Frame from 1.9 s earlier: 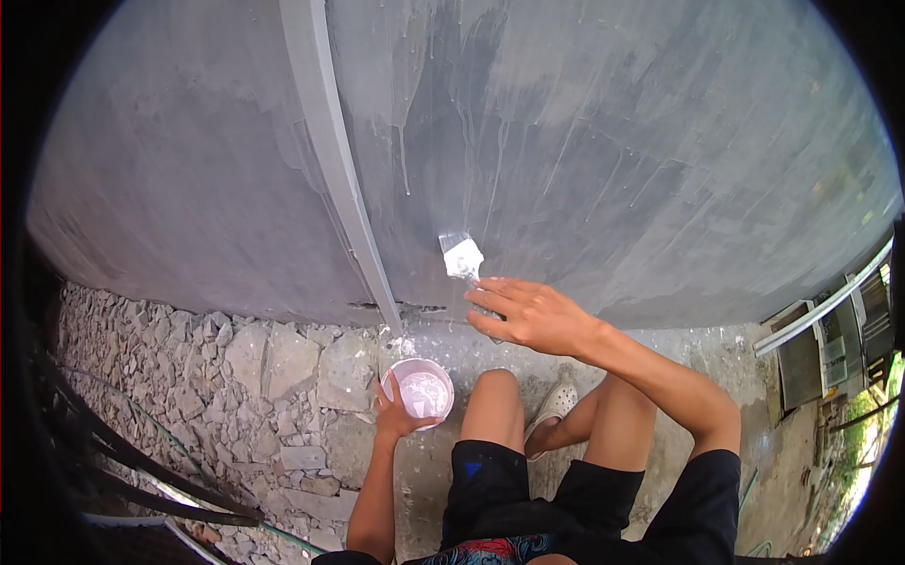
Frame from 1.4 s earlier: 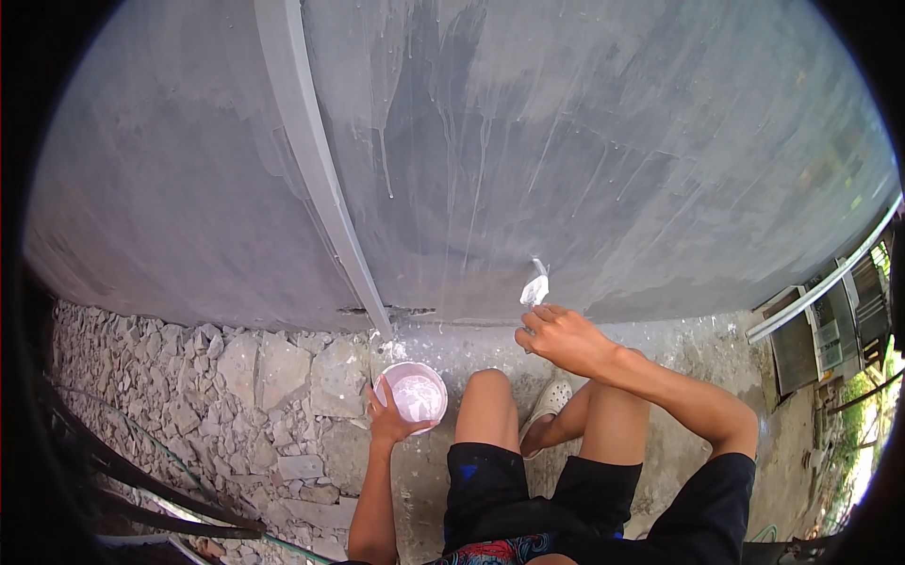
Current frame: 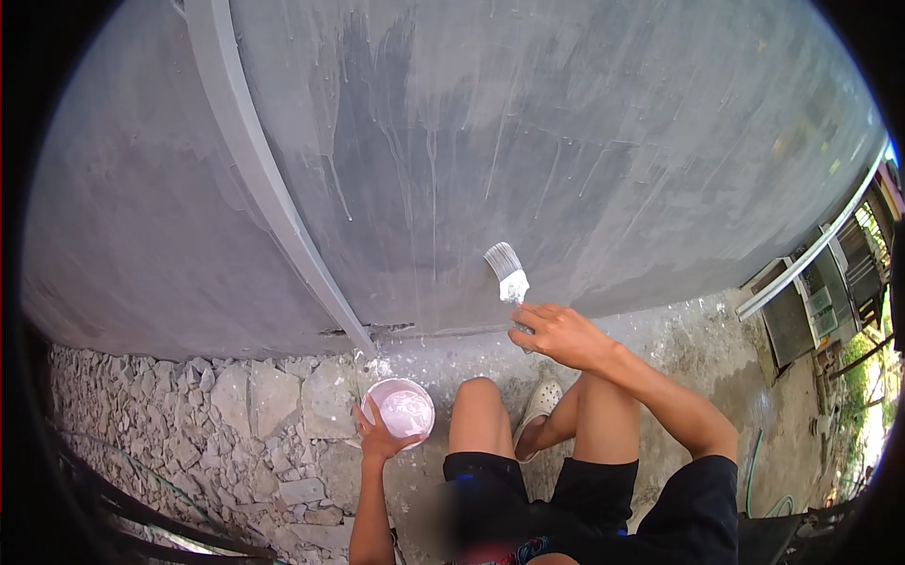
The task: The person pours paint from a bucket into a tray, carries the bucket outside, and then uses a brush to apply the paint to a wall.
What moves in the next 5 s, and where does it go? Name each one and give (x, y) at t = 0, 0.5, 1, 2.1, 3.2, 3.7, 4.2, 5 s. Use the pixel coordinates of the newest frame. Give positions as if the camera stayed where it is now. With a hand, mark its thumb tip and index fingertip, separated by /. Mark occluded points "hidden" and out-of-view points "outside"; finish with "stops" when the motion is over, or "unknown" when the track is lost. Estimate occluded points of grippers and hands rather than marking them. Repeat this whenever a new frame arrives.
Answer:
paintbrush with gray handle: (513, 287) (465, 274) (409, 430) (420, 332) (335, 301) (259, 104) (357, 315) (351, 309)
right hand: (529, 341)/(522, 333) (500, 342)/(482, 335) (437, 436)/(417, 436) (451, 337)/(453, 326) (374, 344)/(350, 339) (320, 180)/(278, 158) (392, 348)/(369, 347) (389, 351)/(360, 347)

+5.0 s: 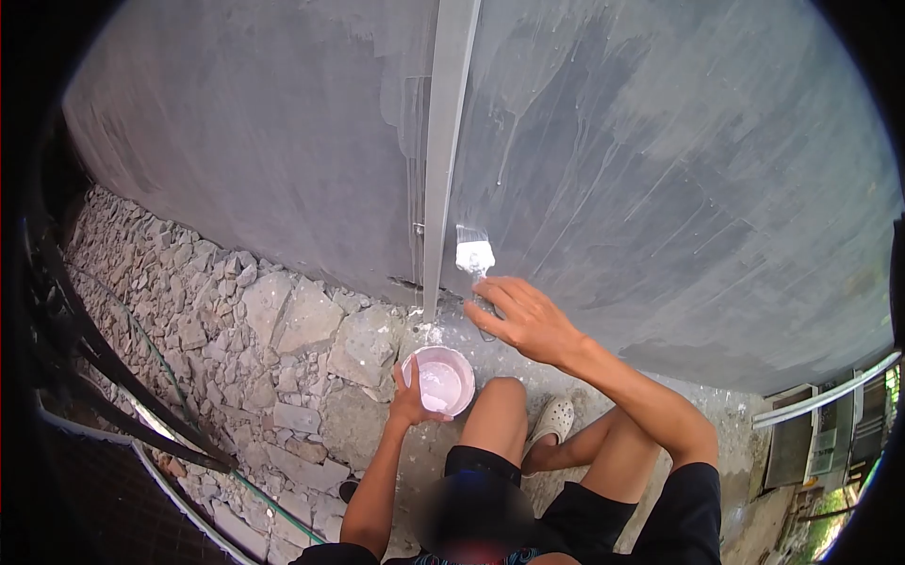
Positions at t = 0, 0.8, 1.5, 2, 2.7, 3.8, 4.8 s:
paintbrush with gray handle: (477, 266) (456, 375) (475, 398) (465, 385) (480, 349) hidden hidden
small pink paint bucket: (437, 381) (438, 380) (455, 391) (452, 392) (437, 382) stops
left hand: (446, 422)/(406, 356) (446, 422)/(407, 357) (456, 432)/(435, 367) (456, 433)/(431, 370) (448, 422)/(408, 360) (445, 422)/(399, 362) (446, 422)/(400, 362)
right hand: (494, 321)/(472, 306) (482, 390)/(463, 380) (492, 407)/(479, 407) (484, 395)/(469, 388) (503, 330)/(504, 336) unknown

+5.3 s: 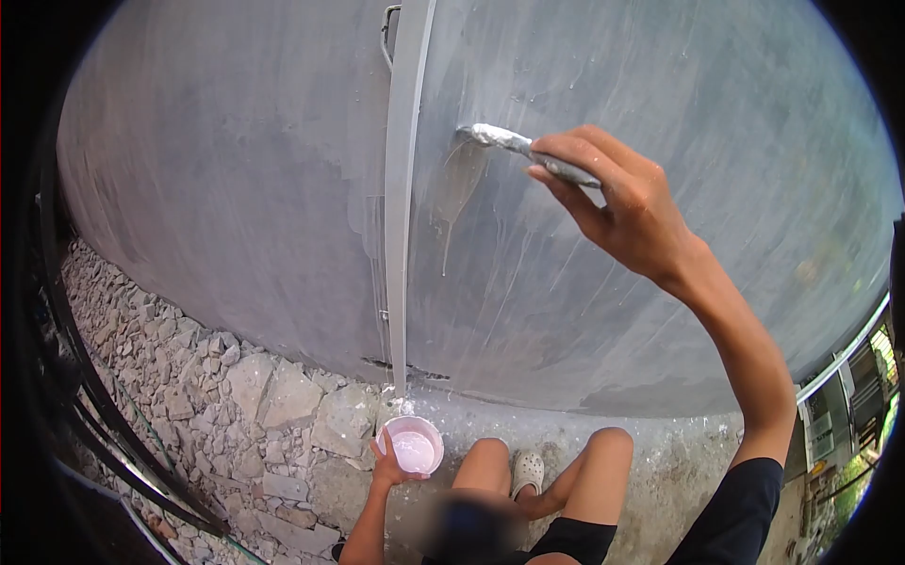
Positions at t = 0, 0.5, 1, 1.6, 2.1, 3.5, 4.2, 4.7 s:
paintbrush with gray handle: (516, 144) (518, 167) (616, 90) (439, 435) (432, 452) (647, 375) hidden (802, 175)
small pink paint bucket: (410, 446) (410, 447) (410, 446) (410, 446) (413, 446) (417, 440) (638, 366) (723, 201)
left hand: (424, 481)/(376, 429) (423, 480)/(375, 429) (424, 480)/(375, 428) (424, 481)/(379, 428) (426, 482)/(385, 429) (398, 454)/(386, 439) (623, 380)/(582, 370) (740, 179)/(667, 153)
right hand: (545, 182)/(541, 155) (536, 229)/(527, 206) (634, 141)/(640, 112) (460, 450)/(446, 437) (450, 466)/(439, 462) (685, 394)/(675, 386) unknown

